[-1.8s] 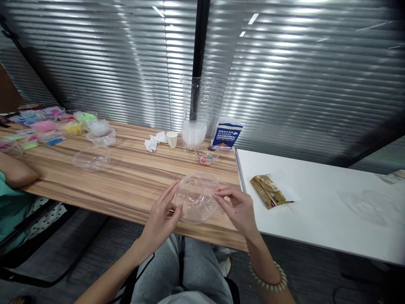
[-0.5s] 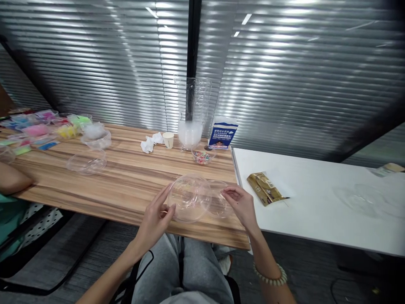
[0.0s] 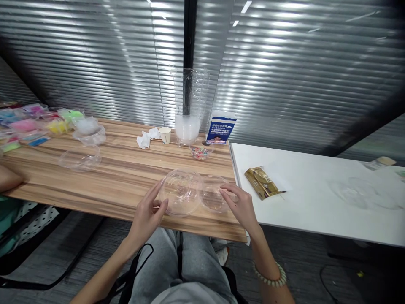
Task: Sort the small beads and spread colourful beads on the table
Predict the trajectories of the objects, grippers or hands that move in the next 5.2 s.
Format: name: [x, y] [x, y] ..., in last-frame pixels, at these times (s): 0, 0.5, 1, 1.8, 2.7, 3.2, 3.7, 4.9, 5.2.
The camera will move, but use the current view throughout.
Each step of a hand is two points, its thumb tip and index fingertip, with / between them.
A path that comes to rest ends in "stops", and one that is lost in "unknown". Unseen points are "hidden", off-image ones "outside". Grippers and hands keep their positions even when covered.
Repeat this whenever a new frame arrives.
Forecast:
clear plastic bowl: [181, 193] [191, 198] [196, 198] [196, 197] [190, 191] [196, 193] [198, 196] stops
left hand: [168, 200]/[165, 180] [176, 205]/[175, 183] [181, 205]/[182, 182] [182, 203]/[183, 180] [174, 198]/[173, 177] [180, 203]/[180, 180] [182, 205]/[184, 182] [180, 203]/[183, 183] [179, 202]/[182, 182]
right hand: [223, 191]/[220, 189] [200, 203]/[193, 204] [197, 201]/[195, 206] [193, 199]/[190, 200] [223, 187]/[218, 185] [194, 204]/[193, 208] [197, 204]/[194, 207] [195, 202]/[195, 207] [193, 203]/[194, 208]

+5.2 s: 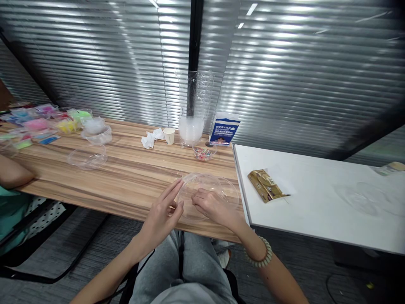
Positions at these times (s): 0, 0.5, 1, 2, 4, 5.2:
clear plastic bowl: [199, 197] [195, 195] [197, 194] [198, 193] [198, 197] [190, 196]
left hand: [182, 202]/[185, 182] [180, 199]/[182, 179] [181, 198]/[183, 178] [181, 195]/[187, 175] [183, 196]/[188, 177] [175, 196]/[179, 177]
right hand: [196, 203]/[196, 208] [223, 187]/[220, 188] [221, 190]/[215, 188] [198, 194]/[193, 193] [198, 197]/[192, 197] [209, 190]/[203, 189]

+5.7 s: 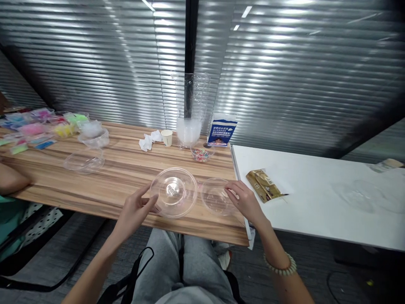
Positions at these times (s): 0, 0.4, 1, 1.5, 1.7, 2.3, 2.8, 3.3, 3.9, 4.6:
clear plastic bowl: [174, 192] [149, 175] [143, 172] [149, 170] stops
clear plastic bowl: [218, 197] [219, 196] [225, 187] [228, 171] stops
left hand: [160, 195]/[156, 181] [139, 182]/[137, 175] [139, 178]/[139, 179] [171, 198]/[174, 190] [184, 193]/[186, 179] [182, 194]/[187, 182] [182, 208]/[191, 195] [184, 213]/[193, 195] [185, 214]/[196, 198] [183, 208]/[193, 193]
right hand: [228, 190]/[223, 191] [234, 194]/[229, 187] [240, 194]/[235, 194] [214, 193]/[211, 184] [195, 193]/[194, 179] [197, 199]/[198, 179] [199, 207]/[195, 190] [199, 208]/[193, 193] [198, 204]/[193, 190] [200, 203]/[192, 196]

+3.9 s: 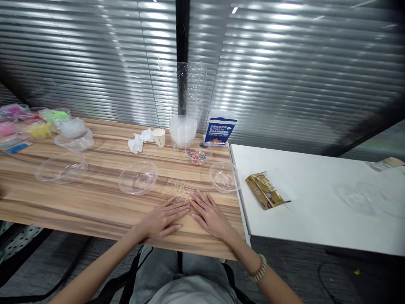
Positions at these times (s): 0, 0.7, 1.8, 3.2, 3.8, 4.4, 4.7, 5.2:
left hand: [179, 228]/[191, 211] [177, 222]/[188, 204] [175, 223]/[187, 205] [174, 217]/[188, 212] [185, 211]/[190, 197] [186, 212]/[191, 198] [186, 213]/[191, 198] [186, 210]/[189, 195]
right hand: [194, 216]/[189, 200] [196, 214]/[187, 207] [221, 182]/[214, 182] [200, 206]/[192, 196] stops

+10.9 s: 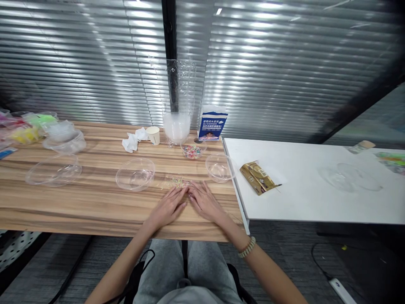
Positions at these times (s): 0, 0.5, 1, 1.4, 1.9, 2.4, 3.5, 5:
left hand: [185, 205]/[189, 187] [186, 204]/[188, 186] [186, 207]/[190, 191] [188, 209]/[191, 192] [188, 208]/[191, 190] [185, 206]/[189, 193] [180, 217]/[186, 201] [186, 244]/[194, 248]
right hand: [191, 198]/[185, 190] [192, 196]/[187, 191] [196, 199]/[189, 190] [197, 199]/[192, 189] [199, 198]/[195, 186] [200, 197]/[197, 186] [191, 204]/[188, 190] [189, 206]/[182, 196]

